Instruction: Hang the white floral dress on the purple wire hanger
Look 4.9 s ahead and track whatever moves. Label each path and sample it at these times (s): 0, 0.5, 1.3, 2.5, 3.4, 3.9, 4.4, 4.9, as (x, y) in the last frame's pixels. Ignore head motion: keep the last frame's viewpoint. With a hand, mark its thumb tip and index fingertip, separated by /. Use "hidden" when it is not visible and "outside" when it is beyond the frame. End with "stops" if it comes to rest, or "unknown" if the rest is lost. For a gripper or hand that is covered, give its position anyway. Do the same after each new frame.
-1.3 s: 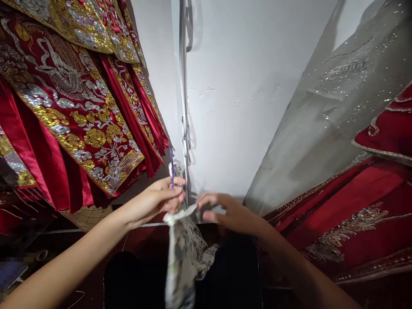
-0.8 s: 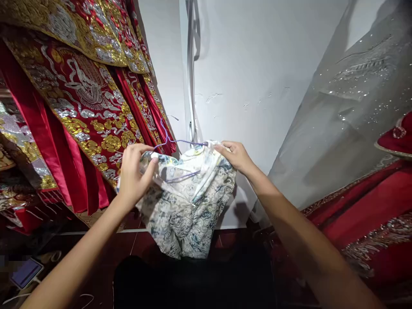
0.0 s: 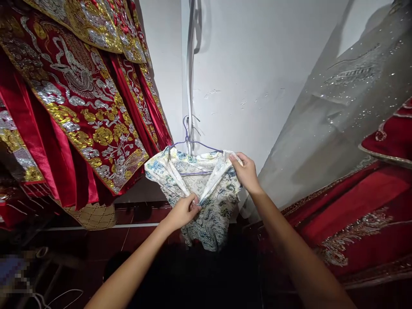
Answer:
white floral dress: (201, 199) (190, 189) (197, 197) (187, 197) (188, 187) (198, 197) (195, 231) (183, 214)
left hand: (201, 208)/(198, 208) (200, 207)/(201, 201) (197, 153)/(188, 147) (188, 154)/(191, 148) (136, 173)/(137, 172) (163, 201)/(166, 202) (195, 216)/(198, 208) (169, 209)/(172, 210)
right hand: (232, 157)/(230, 157) (198, 209)/(199, 204) (205, 187)/(207, 176) (190, 155)/(192, 160) (195, 194)/(197, 202) (194, 209)/(196, 219) (195, 214)/(192, 215) (196, 171)/(194, 172)

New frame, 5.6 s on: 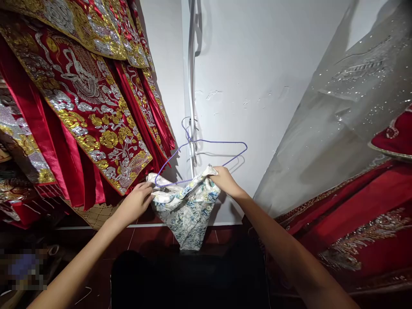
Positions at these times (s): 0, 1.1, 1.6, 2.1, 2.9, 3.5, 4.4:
white floral dress: (188, 209) (206, 196) (200, 191) (203, 189) (189, 197) (187, 195) (167, 243)
purple wire hanger: (196, 157) (193, 147) (194, 139) (194, 133) (183, 142) (178, 138) (176, 188)
left hand: (155, 195)/(155, 197) (170, 147)/(166, 157) (165, 145)/(166, 144) (177, 135)/(180, 129) (165, 157)/(171, 154) (162, 154)/(164, 148) (189, 190)/(180, 188)

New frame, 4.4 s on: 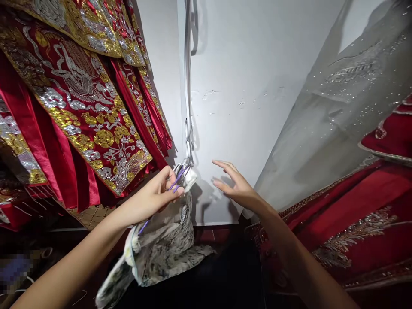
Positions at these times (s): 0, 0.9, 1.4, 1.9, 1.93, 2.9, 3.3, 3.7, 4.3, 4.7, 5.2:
white floral dress: (161, 245) (189, 191) (198, 196) (185, 194) (184, 195) (200, 197) (193, 193) (181, 195) (194, 224) (195, 226) (198, 205)
purple wire hanger: (171, 189) (186, 140) (191, 157) stops
left hand: (184, 191)/(175, 188) (178, 186)/(168, 176) (175, 192)/(171, 190) (166, 198)/(171, 195) (165, 200)/(170, 197) (193, 196)/(194, 188) (184, 152)/(187, 153) (143, 190)/(145, 192) (195, 194)/(197, 184) (185, 196)/(190, 207) (179, 208)/(174, 212)
right hand: (217, 183)/(212, 165) (226, 150)/(222, 151) (241, 181)/(245, 176) (190, 213)/(190, 223) (191, 213)/(190, 223) (200, 155)/(198, 162) (199, 172)/(199, 179) (193, 201)/(193, 210) (198, 201)/(189, 196) (207, 186)/(188, 196) (219, 166)/(215, 160)

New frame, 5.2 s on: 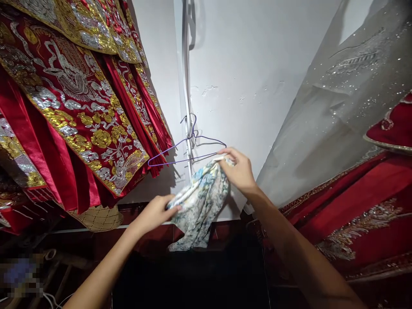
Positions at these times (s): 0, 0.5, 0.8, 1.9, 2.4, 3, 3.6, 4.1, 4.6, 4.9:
white floral dress: (201, 203) (189, 211) (193, 204) (199, 200) (204, 199) (172, 214) (196, 196) (202, 192) (198, 192) (194, 195)
purple wire hanger: (190, 150) (190, 150) (190, 150) (191, 145) (197, 143) (154, 175) (189, 151) (187, 142) stops
left hand: (182, 207)/(176, 211) (159, 205)/(153, 211) (160, 175)/(160, 178) (165, 152)/(163, 154) (181, 146)/(190, 150) (159, 163)/(158, 163) (194, 200)/(196, 191) (204, 207)/(200, 198) (187, 151)/(175, 145) (195, 156)/(184, 148)
right hand: (220, 163)/(216, 157) (206, 171)/(211, 177) (216, 173)/(218, 179) unknown

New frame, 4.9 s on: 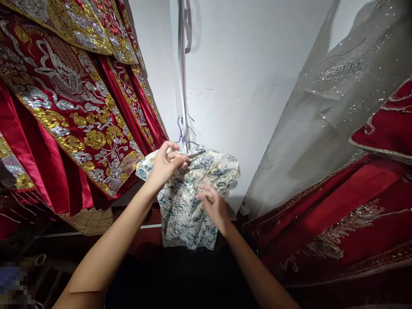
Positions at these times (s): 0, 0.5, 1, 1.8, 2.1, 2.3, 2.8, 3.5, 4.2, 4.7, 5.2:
white floral dress: (189, 196) (188, 195) (191, 192) (199, 195) (188, 196) (173, 218) (181, 227) (185, 210) (179, 202) (188, 192) (194, 197)
left hand: (189, 157)/(178, 149) (186, 163)/(178, 148) (189, 161)/(183, 150) (169, 160)/(167, 155) (146, 171)/(145, 160) (150, 188)/(146, 178) (182, 205)/(181, 192) (154, 210)/(142, 219) (155, 161)/(161, 155) (146, 152)/(144, 151) (157, 153)/(158, 158)
right hand: (199, 196)/(198, 188) (188, 159)/(192, 165) (189, 156)/(186, 156) (256, 161)/(255, 171) (227, 179)/(230, 182) (202, 185)/(198, 190) (176, 188)/(176, 194) (199, 172)/(193, 169) (204, 175)/(197, 168) (228, 164)/(237, 163) (226, 158)/(214, 167)

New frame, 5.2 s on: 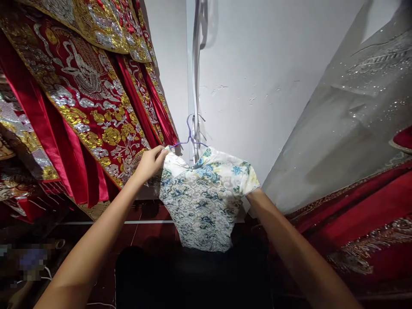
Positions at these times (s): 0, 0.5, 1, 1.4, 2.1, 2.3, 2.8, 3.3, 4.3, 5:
white floral dress: (205, 197) (208, 193) (201, 199) (166, 232) (210, 201) (201, 192) (207, 196) (197, 194) (208, 191) (202, 195)
purple wire hanger: (191, 144) (195, 141) (166, 149) (170, 192) (216, 150) (197, 141) (201, 156) stops
left hand: (169, 151)/(169, 156) (160, 157)/(158, 148) (159, 151)/(168, 156) (178, 200)/(179, 205) (159, 186)/(166, 184) (175, 185)/(176, 181) (189, 188)/(188, 196) (188, 203)/(194, 202) (203, 223)/(204, 226) (198, 217)/(201, 218)
right hand: (239, 159)/(226, 168) (253, 147)/(250, 155) (218, 160)/(211, 165) (220, 183)/(215, 169) (264, 165)/(258, 166) (246, 147)/(243, 151) (245, 167)/(240, 169) (210, 211)/(200, 217) (206, 210)/(204, 217) (209, 167)/(206, 174)

